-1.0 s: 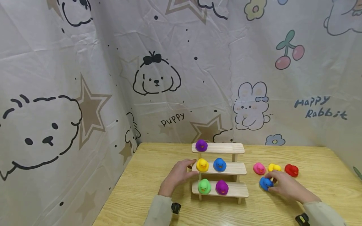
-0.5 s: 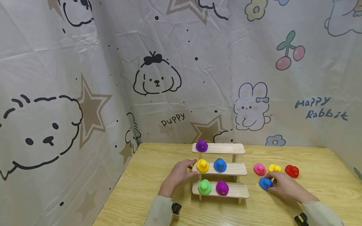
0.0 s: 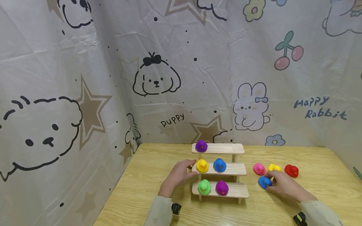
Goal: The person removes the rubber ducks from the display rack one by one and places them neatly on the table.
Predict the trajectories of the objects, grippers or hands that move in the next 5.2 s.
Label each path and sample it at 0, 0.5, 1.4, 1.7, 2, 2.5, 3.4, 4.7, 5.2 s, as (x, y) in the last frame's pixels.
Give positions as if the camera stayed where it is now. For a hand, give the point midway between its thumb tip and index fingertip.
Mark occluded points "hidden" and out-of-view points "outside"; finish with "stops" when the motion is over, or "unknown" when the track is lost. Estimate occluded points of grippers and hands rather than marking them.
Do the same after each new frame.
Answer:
blue rubber duck: (219, 166) (219, 166) (219, 166) (219, 166) (219, 166) (219, 166) (219, 166) (228, 166) (239, 166)
right hand: (261, 183) (261, 183) (252, 176) (245, 174) (240, 173) (231, 170) (218, 164) (225, 163) (235, 164)

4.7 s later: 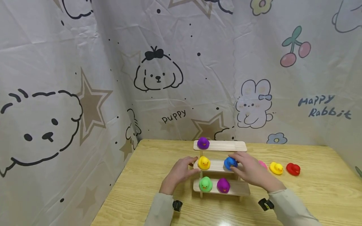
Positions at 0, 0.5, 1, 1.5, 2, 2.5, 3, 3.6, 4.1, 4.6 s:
blue rubber duck: (230, 164) (241, 164) (259, 166) (278, 172) (282, 178) (283, 181) stops
right hand: (227, 161) (237, 162) (255, 163) (273, 169) (278, 176) (277, 179) (278, 180) (277, 178) (269, 175) (257, 178)

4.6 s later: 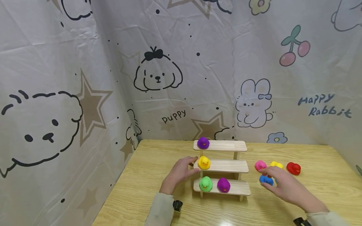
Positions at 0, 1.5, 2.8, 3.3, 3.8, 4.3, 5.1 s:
magenta rubber duck: (223, 185) (223, 185) (225, 185) (232, 184) (245, 182) (260, 179) (274, 176)
right hand: (257, 178) (222, 185) (221, 185) (229, 183) (242, 181) (256, 179) (270, 177)

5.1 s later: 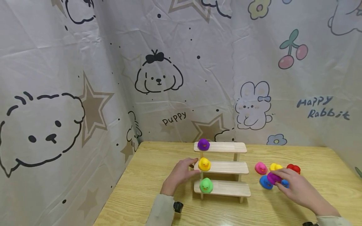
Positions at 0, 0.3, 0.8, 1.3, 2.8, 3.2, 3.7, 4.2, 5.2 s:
magenta rubber duck: (274, 178) (279, 175) (289, 173) (296, 175) (300, 183) stops
right hand: (270, 178) (275, 176) (284, 173) (293, 175) (294, 181) (295, 182) (295, 181) (286, 174) (253, 161)

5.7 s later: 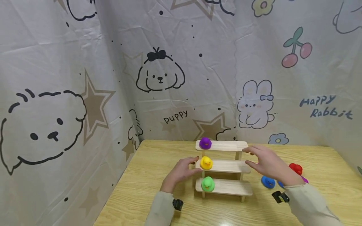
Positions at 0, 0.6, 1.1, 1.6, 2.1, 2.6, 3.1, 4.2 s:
dark purple rubber duck: (205, 143) (205, 143) (205, 143) (205, 143) (205, 143) (205, 143) (210, 144) (240, 147)
right hand: (242, 156) (226, 152) (214, 146) (207, 144) (204, 142) (202, 142) (207, 143) (238, 148)

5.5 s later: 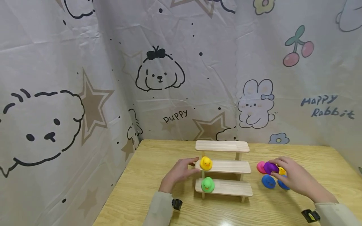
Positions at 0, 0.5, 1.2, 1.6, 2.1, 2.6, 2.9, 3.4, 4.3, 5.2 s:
dark purple rubber duck: (271, 168) (274, 179) (275, 192) (275, 196) (274, 196) stops
right hand: (267, 168) (268, 179) (268, 191) (270, 197) (270, 198) (269, 197) (268, 195) (268, 195) (261, 176) (233, 165)

